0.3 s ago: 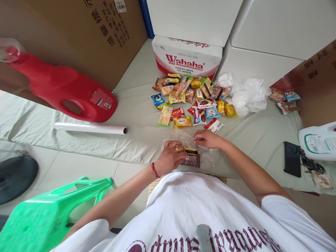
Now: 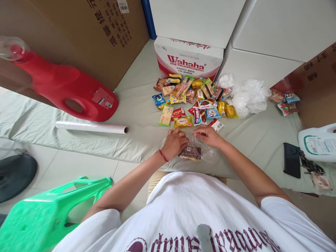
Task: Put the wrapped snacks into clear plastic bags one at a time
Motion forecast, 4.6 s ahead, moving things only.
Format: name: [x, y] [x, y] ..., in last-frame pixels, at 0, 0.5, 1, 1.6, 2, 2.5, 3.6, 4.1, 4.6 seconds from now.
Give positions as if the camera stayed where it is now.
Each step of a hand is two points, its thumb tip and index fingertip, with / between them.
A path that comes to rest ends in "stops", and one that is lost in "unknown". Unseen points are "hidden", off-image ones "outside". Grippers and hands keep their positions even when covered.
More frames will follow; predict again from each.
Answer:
brown and yellow wrapped snacks: [191, 153] [184, 150] [183, 152] [190, 152] [202, 150] [218, 147] hidden [275, 96] [275, 96]
clear plastic bag: [198, 148] [183, 149] [181, 152] [194, 154] [202, 151] [218, 147] hidden [275, 96] [275, 96]
clear plastic bag: [226, 80] [226, 80] [226, 80] [226, 80] [226, 80] [226, 80] [226, 80] [228, 81] [230, 107]
left hand: [189, 143]/[188, 145] [183, 142]/[180, 130] [177, 145]/[172, 149] [190, 150]/[184, 142] [197, 153]/[200, 151] [205, 162]/[210, 152] [170, 152]/[173, 150] [170, 152]/[173, 150] [182, 146]/[182, 150]
right hand: [194, 134]/[192, 135] [190, 160]/[183, 157] [193, 159]/[181, 158] [205, 156]/[206, 148] [207, 151]/[206, 153] [228, 148]/[227, 148] unknown

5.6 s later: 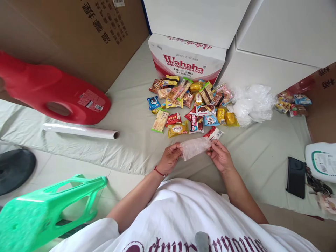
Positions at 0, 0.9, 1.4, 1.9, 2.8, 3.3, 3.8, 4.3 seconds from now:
clear plastic bag: [195, 147] [194, 149] [194, 147] [198, 154] [188, 155] [187, 153] [198, 153] [193, 152]
left hand: [184, 149]/[183, 151] [180, 146]/[177, 146] [188, 154]/[186, 154] [179, 146]/[175, 149] [182, 145]/[176, 146] [181, 152]/[178, 153] [174, 149]/[170, 148] [176, 149]/[173, 149]
right hand: [213, 143]/[213, 146] [211, 164]/[206, 159] [196, 154]/[197, 153] [222, 150]/[224, 150] [197, 158]/[194, 153] [197, 159]/[195, 152] [226, 159]/[224, 158] [208, 144]/[208, 141]

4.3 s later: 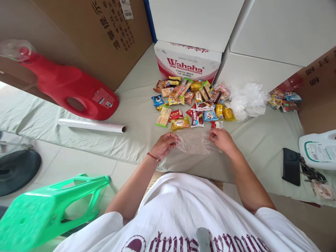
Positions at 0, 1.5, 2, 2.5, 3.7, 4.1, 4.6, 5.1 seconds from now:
clear plastic bag: [194, 142] [204, 149] [200, 153] [198, 151] [193, 153] stops
pink wrapped snack: [222, 90] [222, 90] [222, 90] [222, 90] [222, 90] [222, 90] [223, 91] [206, 117]
chocolate pie packet: [205, 106] [205, 106] [205, 106] [205, 106] [205, 106] [204, 89] [181, 101] [181, 101]
left hand: [179, 138]/[176, 139] [175, 134]/[170, 135] [176, 134]/[172, 135] [173, 130]/[171, 128] [177, 140]/[177, 131] stops
right hand: [207, 136]/[208, 134] [221, 179]/[210, 178] [206, 164]/[202, 158] [176, 166]/[169, 157] [216, 117]/[215, 109] [207, 99]/[208, 93] [227, 87]/[227, 86] unknown

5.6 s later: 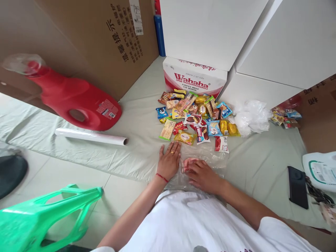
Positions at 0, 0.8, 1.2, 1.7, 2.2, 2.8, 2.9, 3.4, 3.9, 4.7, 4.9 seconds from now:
clear plastic bag: [200, 165] [200, 165] [200, 165] [200, 165] [200, 165] [192, 169] [192, 166] [198, 170] [189, 168] [188, 170] [191, 171]
red wrapped snack: [180, 127] [180, 127] [176, 127] [190, 170] [192, 169] [192, 169] [192, 169] [195, 169] [193, 172] [190, 169] [192, 170]
left hand: [179, 154]/[182, 143] [178, 153]/[181, 143] [178, 154]/[181, 143] [178, 154]/[181, 145] [161, 186]/[171, 182] [167, 163]/[166, 165] [166, 155]/[165, 153] [189, 170]/[193, 169] [188, 168]/[187, 173] [173, 159]/[168, 153] [182, 167]/[183, 169]
right hand: [190, 177]/[185, 172] [193, 154]/[189, 151] [181, 124]/[176, 122] [192, 175]/[189, 163] [215, 201]/[203, 189] [213, 168]/[211, 171] [216, 163]/[214, 161] [197, 154]/[198, 150] [198, 178]/[190, 174] [194, 188]/[185, 177] [195, 189]/[186, 177]

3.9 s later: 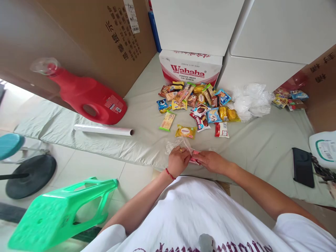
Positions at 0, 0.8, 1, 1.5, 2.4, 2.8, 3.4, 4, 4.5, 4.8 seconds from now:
clear plastic bag: [189, 152] [188, 153] [191, 154] [200, 158] [214, 155] [285, 125] [286, 98] [285, 105] stops
red wrapped snack: [194, 157] [191, 154] [192, 154] [196, 155] [213, 156] [285, 125] [286, 98] [285, 105] stops
clear plastic bag: hidden hidden hidden hidden hidden hidden hidden [249, 98] [204, 139] [203, 137]
left hand: [189, 153]/[189, 158] [175, 146]/[170, 141] [183, 152]/[184, 153] [193, 154]/[190, 145] [210, 165]/[211, 153] [168, 149]/[169, 147] [167, 152]/[169, 150] [167, 152]/[169, 152] [205, 139]/[201, 142] [197, 138]/[192, 142]
right hand: [199, 162]/[191, 159] [196, 171]/[187, 161] [197, 172]/[187, 162] [212, 158]/[213, 153] [214, 156]/[210, 156] [287, 128]/[289, 130] [286, 97]/[283, 102] [245, 98]/[244, 99] [209, 144]/[206, 143] [220, 139]/[218, 140]

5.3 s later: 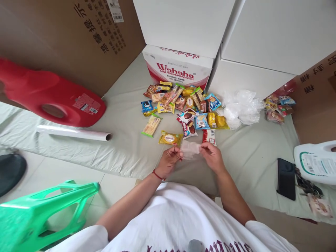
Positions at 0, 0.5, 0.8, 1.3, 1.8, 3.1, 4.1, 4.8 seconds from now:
clear plastic bag: [190, 149] [192, 152] [192, 157] [190, 153] [182, 149] [185, 151] [186, 186] [181, 160]
left hand: [183, 153]/[180, 155] [181, 156]/[177, 157] [178, 157]/[174, 155] [184, 151]/[181, 156] [175, 147]/[174, 150] [159, 150]/[162, 153] [162, 178]/[161, 177] [163, 177]/[162, 175]
right hand: [198, 148]/[198, 149] [208, 149]/[213, 138] [196, 144]/[196, 147] [200, 145]/[200, 150] [187, 166]/[187, 157] [213, 155]/[213, 153] [199, 152]/[190, 153] [202, 166]/[192, 168]

